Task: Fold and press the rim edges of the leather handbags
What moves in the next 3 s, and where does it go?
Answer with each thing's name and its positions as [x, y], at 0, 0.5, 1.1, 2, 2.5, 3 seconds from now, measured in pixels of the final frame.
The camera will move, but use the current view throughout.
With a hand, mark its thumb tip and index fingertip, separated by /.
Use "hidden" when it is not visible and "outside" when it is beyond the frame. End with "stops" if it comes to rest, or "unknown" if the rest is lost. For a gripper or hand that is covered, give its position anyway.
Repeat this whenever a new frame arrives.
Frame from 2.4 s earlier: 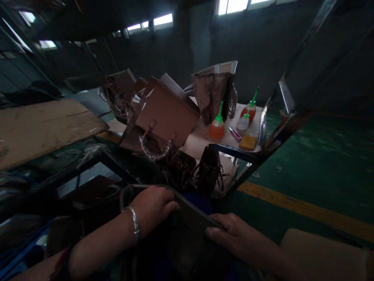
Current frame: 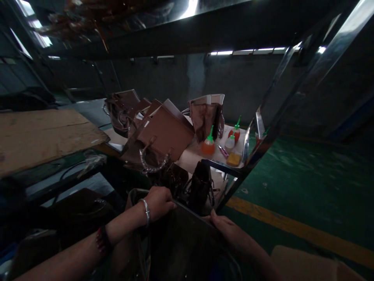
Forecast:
brown leather handbag with dark lining: [175, 242] [165, 233] [155, 241] [151, 234] [143, 243] [148, 239]
left hand: [173, 205]/[169, 208] [167, 210]/[163, 210] [161, 199]/[153, 204] [153, 209]/[152, 208] [143, 200]/[139, 206] [146, 200]/[144, 203]
right hand: [213, 210]/[197, 222] [181, 209]/[183, 218] [175, 213]/[178, 223] [164, 203]/[166, 211] [158, 206]/[163, 214] [160, 205]/[163, 212]

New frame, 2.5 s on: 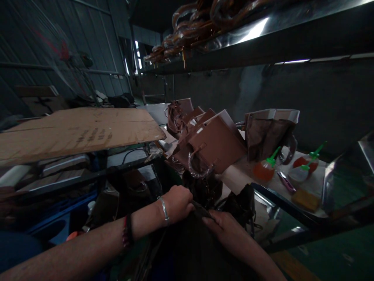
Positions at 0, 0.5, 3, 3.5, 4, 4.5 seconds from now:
brown leather handbag with dark lining: [187, 250] [192, 249] [206, 246] [201, 246] [202, 245] [199, 237]
left hand: [192, 205]/[186, 208] [193, 206]/[190, 208] [210, 213]/[208, 213] [207, 215]/[209, 217] [204, 209]/[205, 213] [204, 204]/[204, 208]
right hand: [205, 218]/[208, 229] [206, 217]/[207, 226] [214, 217]/[212, 216] [214, 214]/[213, 217] [211, 213]/[210, 215] [211, 210]/[210, 217]

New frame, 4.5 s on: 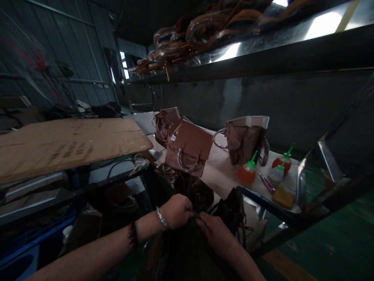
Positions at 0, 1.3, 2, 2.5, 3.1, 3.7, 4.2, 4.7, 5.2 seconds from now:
brown leather handbag with dark lining: [187, 251] [206, 234] [200, 253] [193, 254] [179, 248] [172, 235] [172, 232] [173, 228] [173, 224]
right hand: [198, 220]/[198, 227] [224, 191]/[222, 203] [237, 217]/[239, 238] [229, 245]/[226, 262] [199, 225]/[190, 216] [183, 215]/[183, 220] [181, 207]/[181, 211] stops

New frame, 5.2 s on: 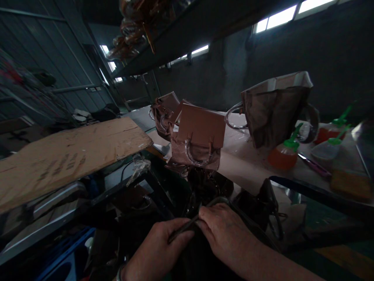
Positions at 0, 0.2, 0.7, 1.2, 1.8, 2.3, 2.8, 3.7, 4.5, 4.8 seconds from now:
brown leather handbag with dark lining: [196, 254] [197, 250] [199, 252] [204, 253] [202, 249] [202, 248] [195, 246] [184, 252] [187, 251] [189, 251]
left hand: [195, 235]/[200, 226] [193, 228]/[199, 228] [198, 238]/[200, 238] [195, 234]/[196, 237] [192, 232]/[194, 233] [194, 234]/[194, 235] [186, 229]/[187, 228] [178, 209]/[183, 228] [176, 213]/[177, 233] [179, 219]/[186, 232]
right hand: [203, 220]/[202, 228] [204, 221]/[205, 230] [203, 220]/[202, 227] [216, 213]/[219, 218] [210, 213]/[213, 215] [210, 209]/[213, 210] [204, 204]/[205, 204] [209, 225]/[210, 231] [201, 233]/[201, 240] [203, 219]/[202, 225]

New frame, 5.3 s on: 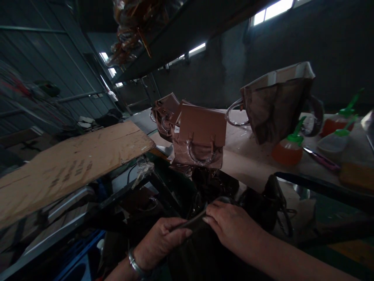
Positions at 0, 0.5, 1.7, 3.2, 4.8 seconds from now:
brown leather handbag with dark lining: [198, 251] [202, 250] [203, 244] [209, 254] [214, 228]
left hand: [193, 231]/[194, 238] [200, 239]/[206, 236] [197, 234]/[201, 231] [205, 228]/[209, 229] [215, 220]/[228, 217]
right hand: [209, 217]/[208, 223] [208, 216]/[209, 221] [211, 207]/[212, 207] [221, 209]/[223, 210] unknown

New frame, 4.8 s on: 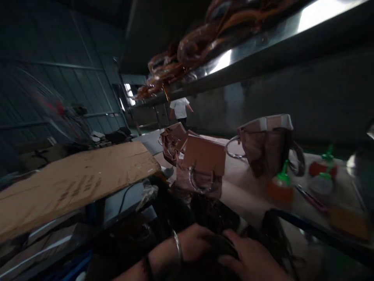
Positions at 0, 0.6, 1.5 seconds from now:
brown leather handbag with dark lining: [210, 264] outside outside
left hand: [212, 255]/[224, 253] outside outside

